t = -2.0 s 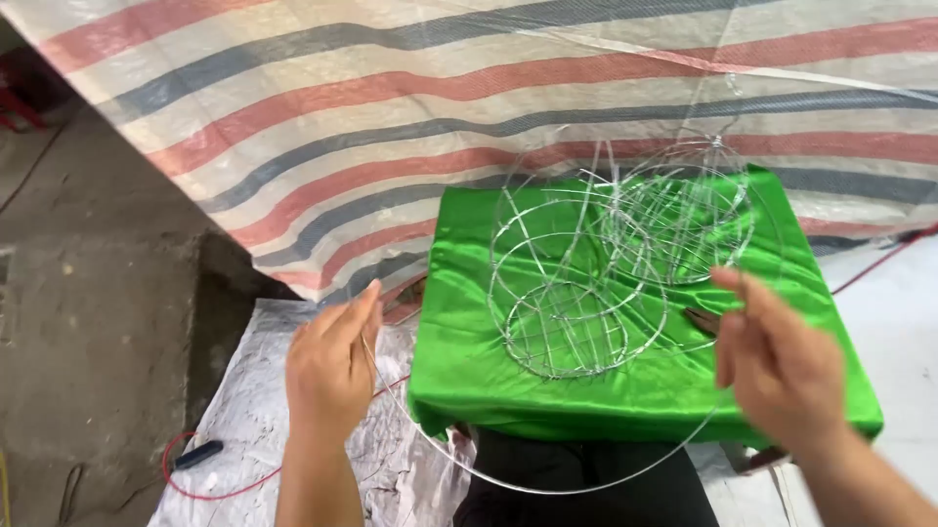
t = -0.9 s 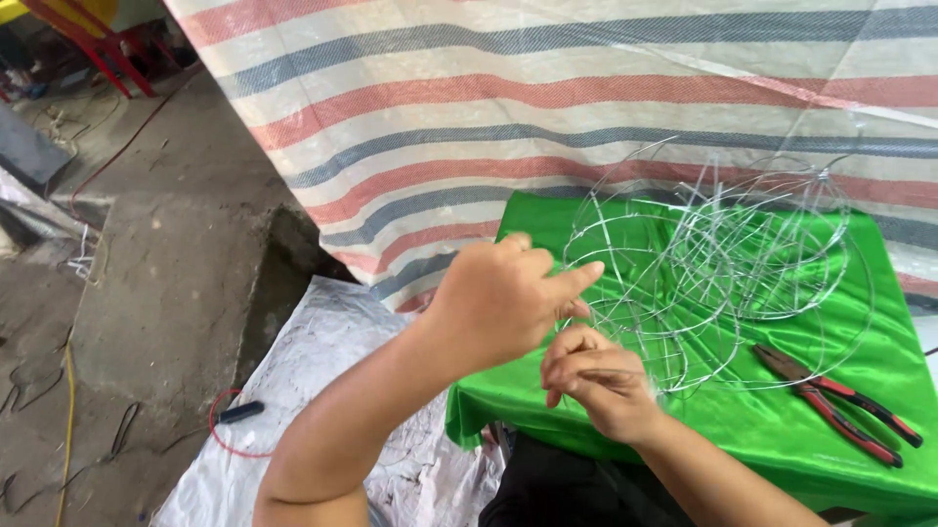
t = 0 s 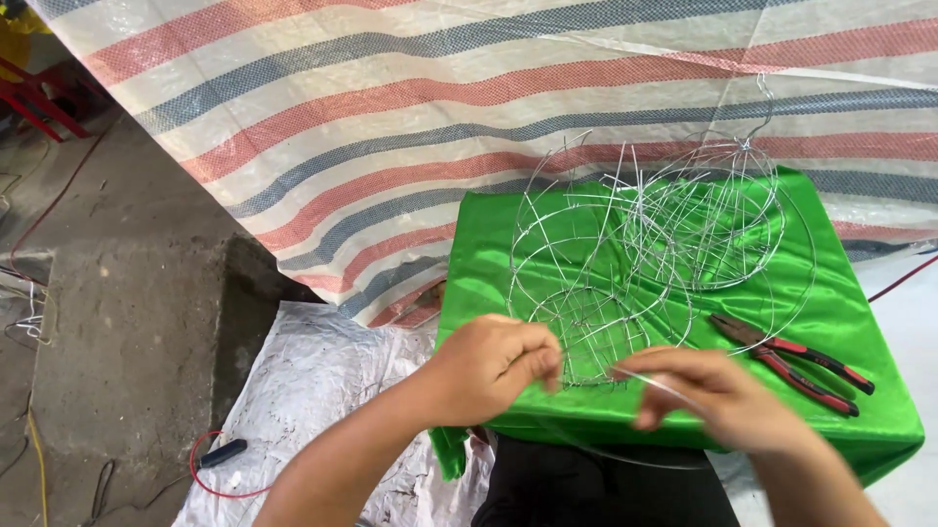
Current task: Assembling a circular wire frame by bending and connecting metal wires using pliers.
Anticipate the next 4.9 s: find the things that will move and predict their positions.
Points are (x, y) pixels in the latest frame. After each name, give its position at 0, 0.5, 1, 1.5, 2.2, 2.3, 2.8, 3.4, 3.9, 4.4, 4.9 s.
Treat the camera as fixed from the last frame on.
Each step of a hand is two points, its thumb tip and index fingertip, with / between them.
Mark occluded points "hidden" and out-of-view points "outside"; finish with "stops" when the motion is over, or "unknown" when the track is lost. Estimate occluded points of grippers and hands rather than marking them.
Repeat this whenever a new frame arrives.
silver wire loop: (645, 388) (626, 460) (662, 367) (650, 346) (625, 347) (623, 349) (636, 326) (655, 308) (647, 293) (670, 324) (670, 355)
left hand: (555, 355)/(556, 381) (654, 369)/(640, 377) (622, 345)/(626, 369) (630, 322)/(622, 337) (562, 328)/(575, 349) (564, 326)/(576, 342) (582, 294)/(593, 308) (590, 275)/(595, 301) (600, 277)/(603, 304) (614, 295)/(615, 322) (613, 329)/(604, 341)
right hand: (655, 383)/(619, 372) (697, 369)/(664, 347) (721, 350)/(705, 336) (679, 386)/(649, 373) (669, 388)/(655, 399) (659, 402)/(625, 401) (664, 402)/(661, 401) (684, 376)/(676, 372) (686, 334)/(683, 305) (741, 314)/(721, 305) (778, 350)/(768, 350)

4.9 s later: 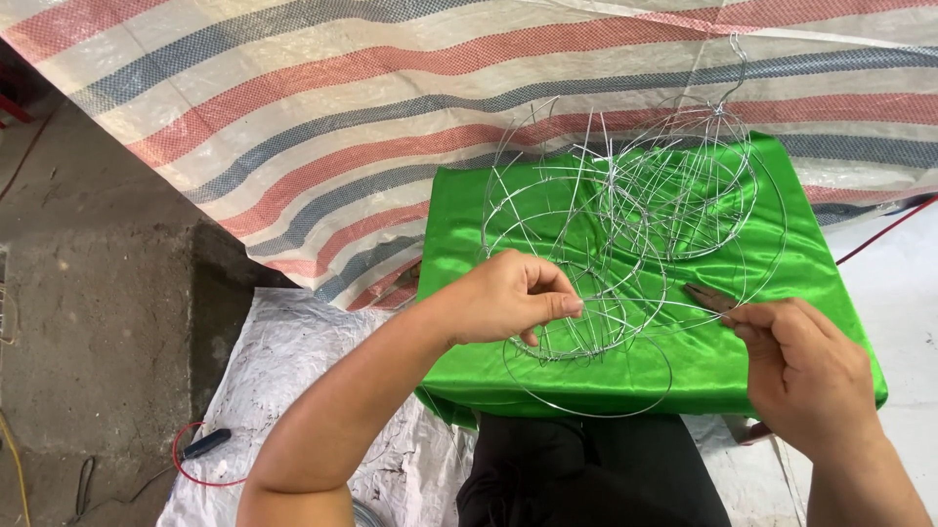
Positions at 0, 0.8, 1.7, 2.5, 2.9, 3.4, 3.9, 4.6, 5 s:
silver wire loop: (642, 329) (637, 279) (618, 285) (615, 285) (614, 282) (612, 311) (628, 318) (625, 296) (625, 295)
left hand: (583, 306)/(574, 318) (578, 266)/(574, 280) (555, 260)/(551, 274) (556, 270)/(563, 279) (556, 271)/(565, 282) (582, 308)/(584, 322) (563, 313)/(569, 326) (576, 307)/(593, 333) (581, 299)/(603, 320)
right hand: (747, 319)/(738, 319) (692, 310)/(662, 294) (647, 365)/(628, 335) (627, 315)/(626, 307) (623, 304)/(628, 305) (627, 336)/(617, 339) (673, 348)/(669, 343) (654, 320)/(659, 296) (662, 326)/(653, 299)

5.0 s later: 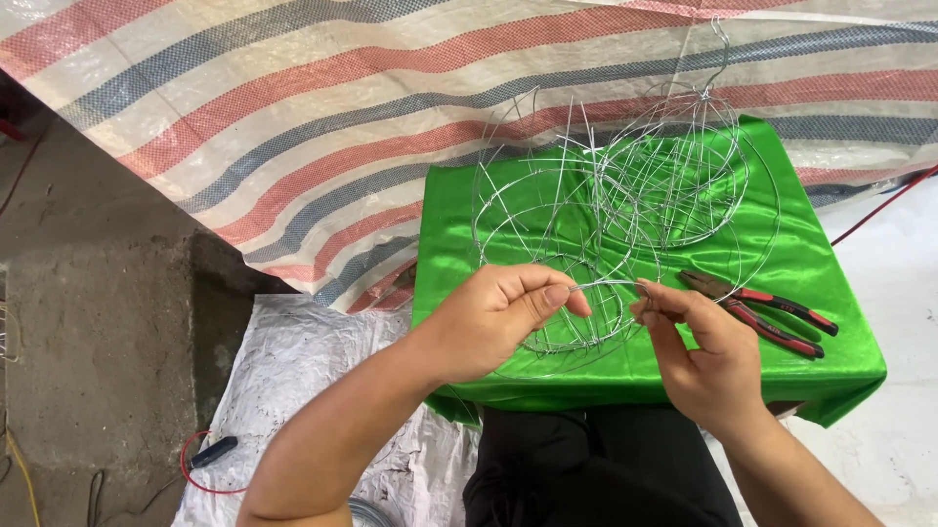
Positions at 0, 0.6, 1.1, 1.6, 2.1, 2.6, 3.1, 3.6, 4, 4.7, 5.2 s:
silver wire loop: (613, 283) (612, 270) (612, 271) (615, 271) (622, 270) (645, 261) (624, 275) (677, 240) (654, 282) (690, 330) (683, 306)
left hand: (566, 289)/(589, 309) (548, 258)/(561, 284) (541, 258)/(553, 280) (537, 253)/(552, 275) (551, 264)/(564, 284) (521, 293)/(530, 297) (528, 289)/(540, 287) (452, 294)/(469, 294) (511, 314)/(535, 312) (578, 317)/(590, 331) (578, 282)/(591, 300)
right hand: (652, 312)/(642, 286) (641, 336)/(631, 305) (629, 361)/(640, 292) (646, 355)/(639, 343) (654, 348)/(648, 332) (707, 308)/(700, 308) (672, 312)/(661, 311) (722, 308)/(710, 311) (617, 352)/(609, 348) (587, 364)/(574, 351) (567, 445)/(538, 440)

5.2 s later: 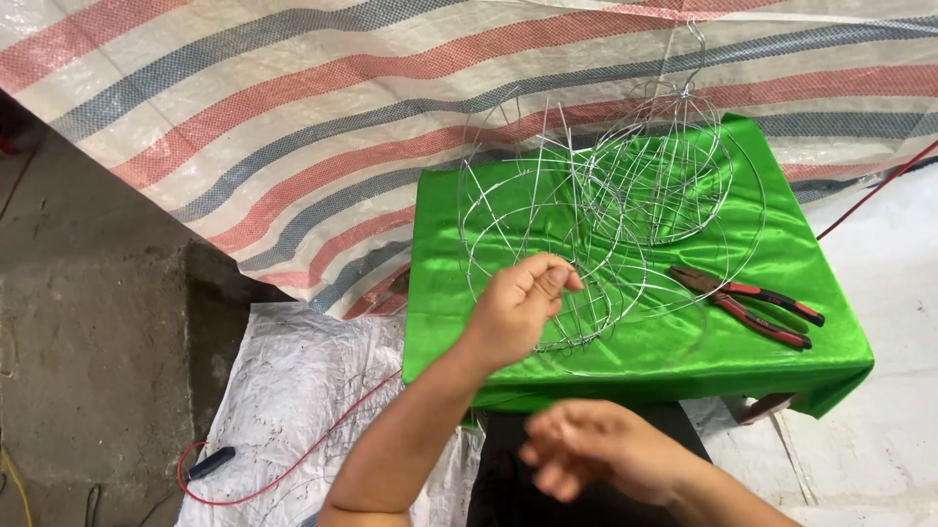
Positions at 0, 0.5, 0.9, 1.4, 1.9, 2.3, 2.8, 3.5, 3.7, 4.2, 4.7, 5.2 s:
red and black pliers: (736, 300) (736, 300) (736, 300) (736, 300) (736, 300) (736, 300) (736, 300) (745, 273) (822, 255) (688, 320) (753, 356) (687, 379)
silver wire loop: (667, 293) (612, 299) (617, 297) (610, 291) (622, 285) (629, 283) (650, 287) (654, 299) (661, 295) (643, 296) (660, 293) (693, 303)
curved silver wire strand: (765, 209) (765, 209) (765, 209) (765, 209) (765, 209) (765, 209) (765, 209) (771, 208) (761, 189) (801, 350) hidden hidden
left hand: (565, 273)/(579, 291) (577, 283)/(588, 312) (568, 305)/(599, 306) (569, 295)/(571, 304) (565, 298)/(572, 305) (573, 303)/(579, 307) (578, 300)/(580, 302) (588, 306)/(582, 306) (588, 304)/(594, 305) (578, 308)/(580, 309) (592, 296)/(585, 297) (621, 314)/(613, 313)
right hand: (559, 434)/(532, 432) (632, 302)/(625, 290) (646, 296)/(636, 288) (641, 292)/(633, 285) (660, 288)/(650, 283) (668, 287)/(661, 280) (762, 287)/(765, 272) (733, 300)/(768, 285) (804, 293)/(818, 299) (676, 353)/(678, 346) (728, 421)/(701, 424) (650, 417)/(630, 386)

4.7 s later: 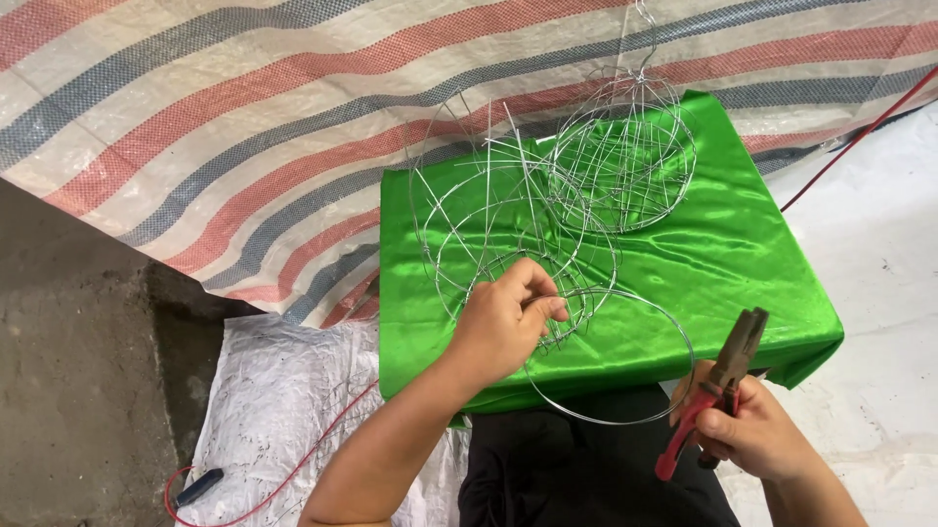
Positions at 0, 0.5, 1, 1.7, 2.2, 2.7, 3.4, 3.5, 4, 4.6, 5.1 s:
red and black pliers: (718, 388) (645, 410) (635, 366) (627, 338) (636, 340) (641, 355) (647, 355) (647, 351) (646, 369) (647, 346) (682, 393)
silver wire loop: (627, 294) (662, 302) (660, 305) (656, 295) (670, 322) (671, 322) (658, 312) (660, 311) (658, 315) (661, 313) (637, 293)
left hand: (558, 302)/(552, 303) (591, 318)/(582, 317) (589, 323)/(591, 317) (584, 318)/(588, 326) (601, 338)/(605, 340) (605, 344)/(608, 341) (613, 353)/(616, 345) (616, 347)/(613, 341) (613, 347)/(613, 339) (614, 342)/(616, 334) (587, 329)/(601, 333)
right hand: (705, 419)/(679, 420) (627, 422)/(605, 389) (622, 387)/(617, 356) (625, 377)/(631, 334) (639, 381)/(648, 352) (615, 387)/(629, 362) (620, 377)/(645, 384) (623, 378)/(643, 378) (610, 386)/(624, 394) (619, 374)/(650, 382) (668, 420)/(632, 372)

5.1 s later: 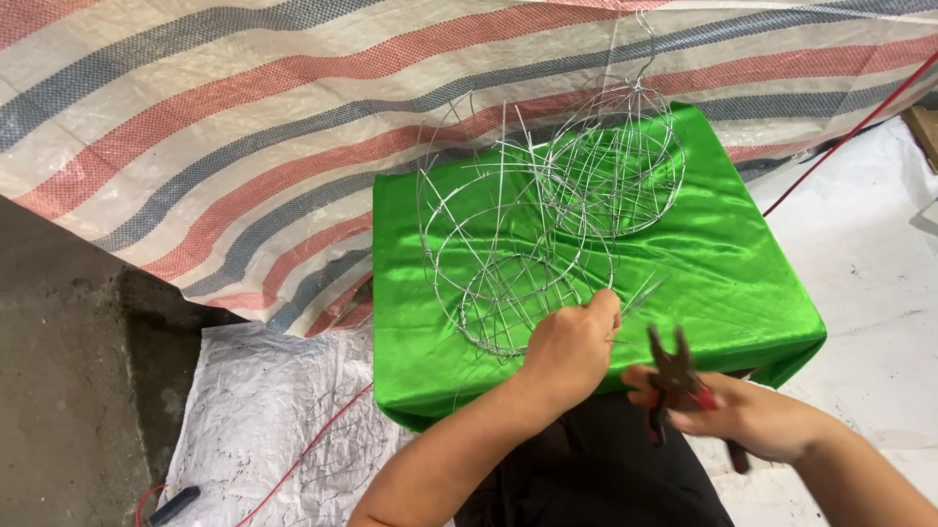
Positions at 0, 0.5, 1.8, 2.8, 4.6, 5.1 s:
red and black pliers: (684, 392) (749, 351) (716, 284) stops
silver wire loop: (639, 296) (644, 320) (647, 327) (698, 177) hidden hidden
left hand: (591, 331)/(604, 334) (572, 313)/(571, 295) (432, 281)/(430, 258) (291, 277)/(309, 282) unknown
right hand: (669, 419)/(631, 373) (762, 376)/(768, 375) (623, 327)/(611, 291) (803, 281)/(791, 258) unknown

